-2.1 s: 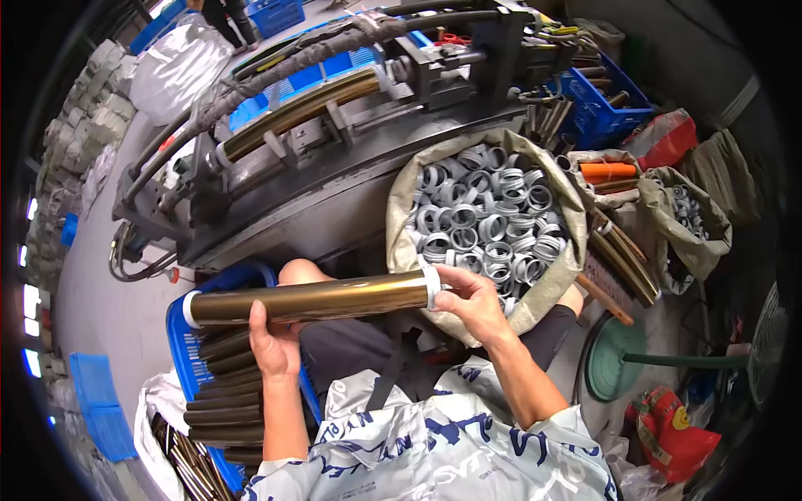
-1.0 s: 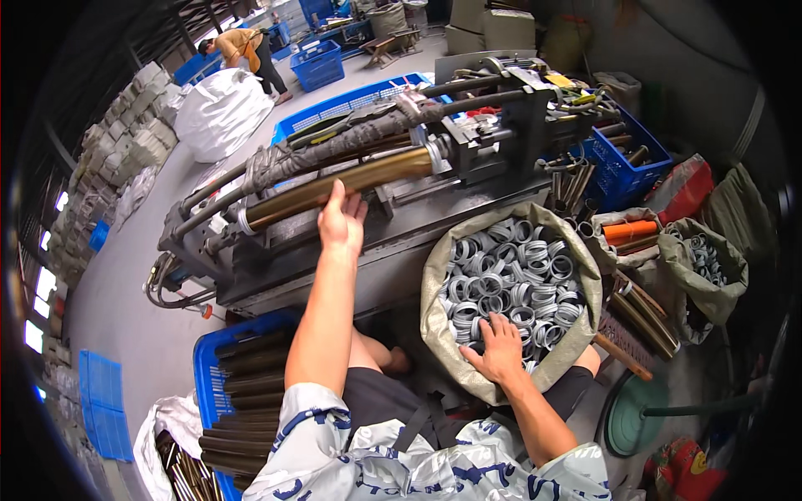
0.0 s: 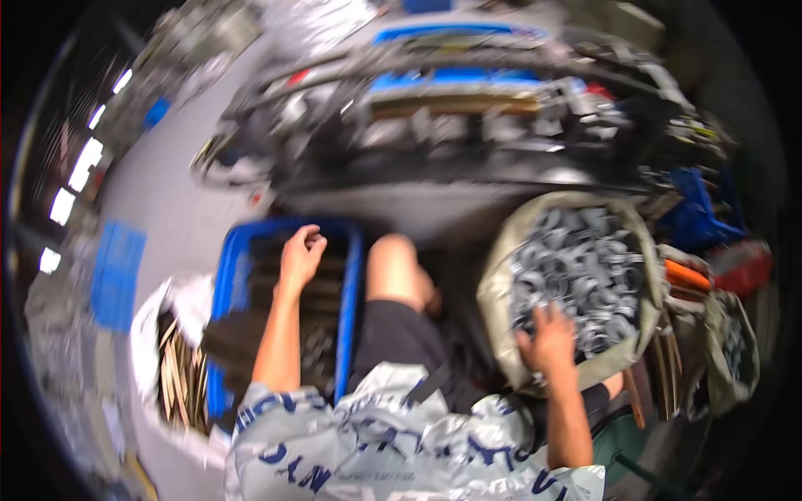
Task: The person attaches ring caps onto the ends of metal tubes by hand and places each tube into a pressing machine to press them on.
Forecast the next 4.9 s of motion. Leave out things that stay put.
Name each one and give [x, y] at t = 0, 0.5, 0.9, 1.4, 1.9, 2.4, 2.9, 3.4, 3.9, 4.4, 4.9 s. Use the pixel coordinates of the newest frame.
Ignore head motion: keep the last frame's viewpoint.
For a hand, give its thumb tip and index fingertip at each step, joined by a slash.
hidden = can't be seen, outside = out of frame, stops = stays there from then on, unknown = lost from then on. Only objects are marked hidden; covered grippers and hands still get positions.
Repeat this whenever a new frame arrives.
bronze metal tube: hidden [260, 348] [262, 301] [409, 302] [406, 310] [410, 309] [358, 274] [410, 298] [409, 289] [415, 220] [441, 140]
grey ring cap: hidden hidden [553, 305] [539, 318] [531, 325] [526, 324] [223, 178] [285, 269] [288, 259] [302, 218] [331, 149]
grey ring cap: hidden hidden hidden hidden hidden hidden hidden [521, 320] [508, 309] [531, 231] [548, 145]
left hand: [324, 243]/[316, 229] [268, 352]/[280, 338] [281, 305]/[280, 289] [383, 312]/[405, 279] [373, 320]/[399, 288] [381, 316]/[408, 289] [369, 302]/[374, 247] [368, 284]/[395, 279] [372, 276]/[394, 273] [398, 229]/[403, 219] [428, 140]/[431, 140]
right hand: [522, 336]/[541, 308] [553, 333]/[555, 324] [538, 318]/[539, 314] [550, 327]/[537, 285] [516, 346]/[533, 293] [511, 344]/[525, 298] [566, 323]/[570, 316] [516, 342]/[532, 292] [501, 332]/[511, 293] [513, 330]/[540, 301] [512, 326]/[534, 298]

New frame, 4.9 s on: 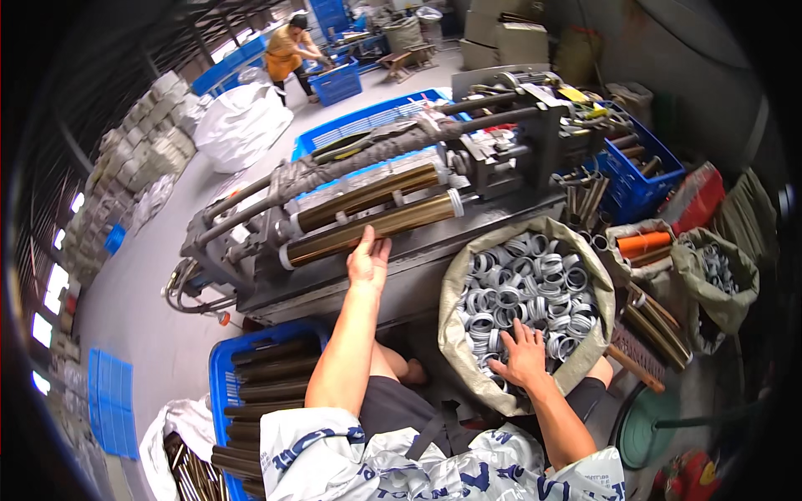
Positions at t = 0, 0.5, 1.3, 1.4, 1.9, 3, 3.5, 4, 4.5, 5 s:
bronze metal tube: [371, 228] [368, 182] [370, 195] stops
bronze metal tube: hidden hidden hidden hidden [268, 400] [374, 359] [354, 357] [375, 358] [365, 356] [366, 361]
grey ring cap: [286, 257] [291, 244] [299, 224] stops
grey ring cap: [456, 203] [456, 157] [444, 173] stops
grey ring cap: hidden hidden hidden hidden [519, 339] [458, 314] [244, 341] [270, 370] [260, 367] [255, 366]
grey ring cap: hidden hidden hidden hidden hidden hidden [513, 311] [475, 337] [473, 346] [468, 345]
left hand: [366, 228]/[369, 226] [360, 173]/[367, 177] [290, 348]/[281, 336] [273, 408]/[271, 389] [289, 390]/[282, 365] [375, 376]/[377, 335] [308, 350]/[337, 338] [335, 359]/[358, 346] [324, 356]/[349, 345] [333, 363]/[351, 351]
right hand: [492, 363]/[505, 332] [494, 364]/[506, 332] [511, 367]/[521, 351] [514, 370]/[520, 362] [529, 340]/[529, 322] [513, 322]/[519, 289] [513, 311]/[513, 312] [486, 347]/[475, 321] [472, 370]/[477, 325] [474, 359]/[471, 325]

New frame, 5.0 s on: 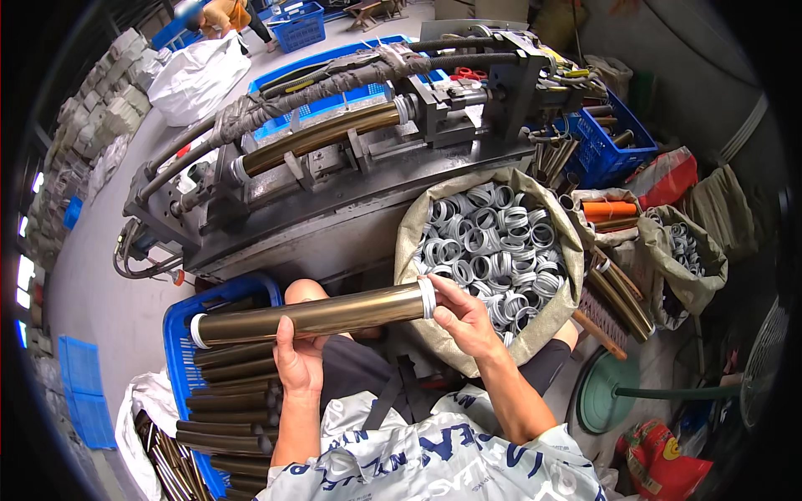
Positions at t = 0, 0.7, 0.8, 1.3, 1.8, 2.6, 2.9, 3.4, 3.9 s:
bronze metal tube: [313, 317] [311, 264] [312, 244] [316, 198] [315, 127] [295, 147] [318, 133] stops
bronze metal tube: hidden hidden hidden hidden hidden hidden hidden [219, 399] [333, 313]
grey ring cap: [198, 331] [220, 283] [221, 270] [227, 233] hidden hidden [240, 168] stops
grey ring cap: [427, 298] [409, 245] [406, 223] [408, 170] [406, 95] [402, 103] stops
grey ring cap: hidden hidden hidden hidden hidden hidden hidden [475, 265] [445, 289]
left hand: [280, 321]/[299, 306] [276, 272]/[291, 264] [281, 259]/[293, 249] [291, 207]/[299, 203] [311, 114]/[316, 122] [291, 137]/[306, 142] [298, 277]/[290, 268] [234, 390]/[230, 374] [334, 331]/[340, 286]
right hand: [434, 314]/[429, 275] [441, 306]/[459, 268] [442, 304]/[457, 268] [441, 300]/[462, 270] [440, 302]/[460, 269] [431, 303]/[446, 268] [454, 298]/[468, 266] [469, 276]/[471, 277] [465, 300]/[450, 291]

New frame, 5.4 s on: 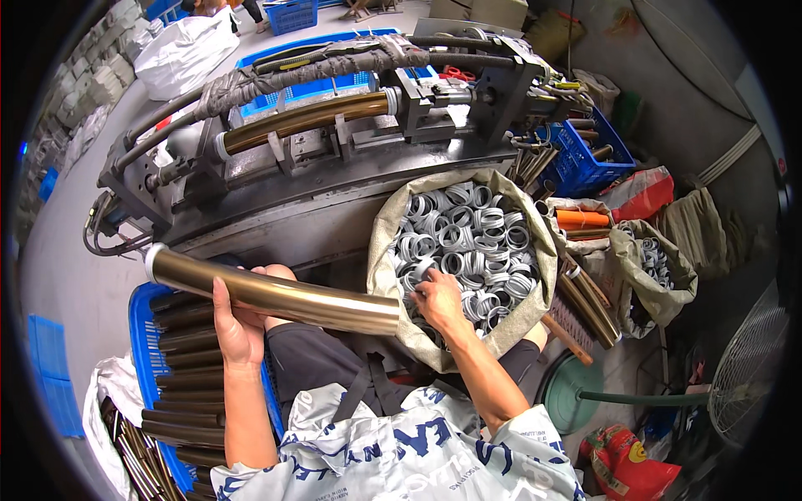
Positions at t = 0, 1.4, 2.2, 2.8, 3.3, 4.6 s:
bronze metal tube: [276, 297] [301, 298] [302, 293] [286, 255] [306, 108] [308, 116]
grey ring cap: [154, 263] [179, 298] [180, 295] [192, 277] hidden [223, 144]
grey ring cap: [424, 269] [419, 291] [419, 287] [395, 231] [405, 88] [396, 101]
left hand: [212, 281]/[245, 269] [246, 295]/[273, 283] [244, 294]/[272, 279] [250, 267]/[263, 258] [301, 92]/[305, 104] [259, 293]/[256, 280]
right hand: [413, 295]/[420, 288] [415, 317]/[418, 275] [414, 310]/[419, 272] [409, 304]/[431, 273] [409, 309]/[424, 276] [422, 296]/[427, 269]

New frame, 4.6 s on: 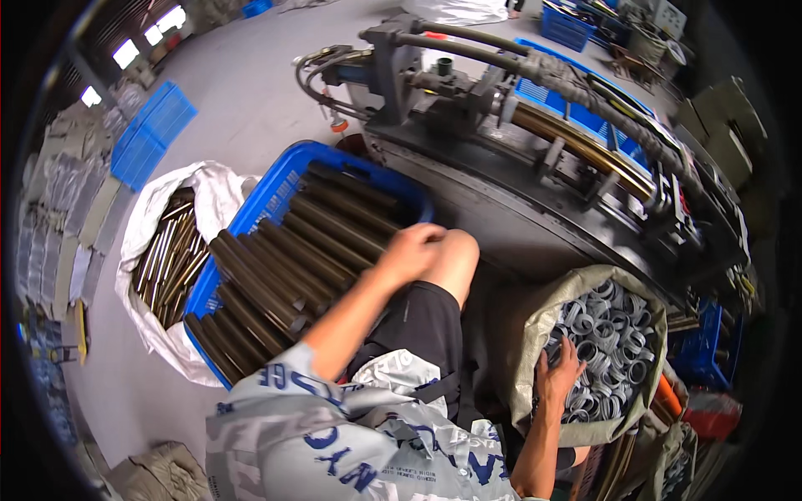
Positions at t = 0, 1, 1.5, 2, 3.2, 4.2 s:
bronze metal tube: hidden [463, 247] [497, 312] [514, 257] [495, 295] [501, 245]
grey ring cap: hidden [580, 355] [569, 361] [580, 191] [399, 212] [404, 196]
grey ring cap: hidden hidden hidden hidden [560, 355] [576, 286]
left hand: [438, 246]/[443, 234] [447, 266]/[469, 228] [477, 315]/[517, 304] [498, 301]/[517, 249] [472, 272]/[487, 277] [472, 233]/[483, 237]
right hand: [544, 355]/[565, 338] [598, 377]/[591, 341] [552, 381]/[584, 343] [541, 353]/[555, 341] [550, 368]/[573, 341] [561, 365]/[577, 350]

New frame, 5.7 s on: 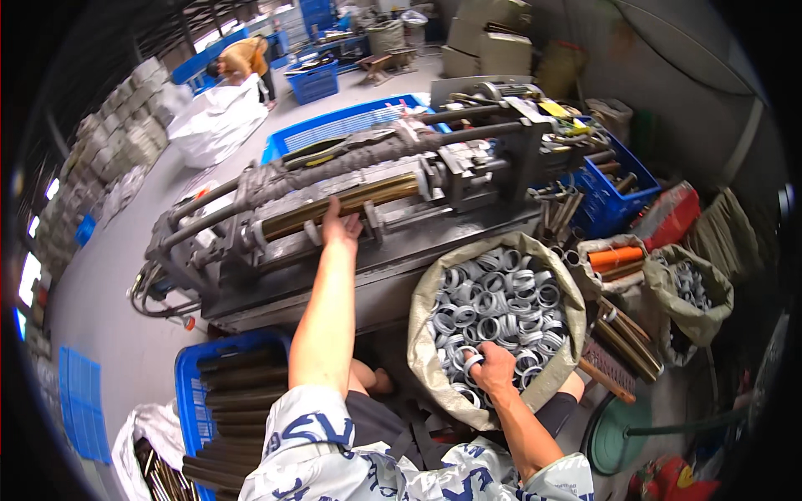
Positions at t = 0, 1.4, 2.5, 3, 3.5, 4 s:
bronze metal tube: hidden [238, 469] [346, 380] [347, 386] [293, 338] [347, 371]
grey ring cap: [472, 363] [494, 350] [454, 359] [453, 371] [268, 240] [237, 373]
grey ring cap: hidden hidden [484, 392] [482, 398] [478, 347] [464, 359]
left hand: [331, 194]/[340, 201] [238, 461]/[234, 479] [330, 395]/[339, 361] [332, 400]/[346, 369] [324, 375]/[312, 339] [312, 372]/[335, 353]
right hand: [468, 354]/[480, 353] [490, 355]/[493, 341] [456, 381]/[459, 347] [454, 396]/[455, 349] [473, 348]/[472, 352] [477, 372]/[467, 348]

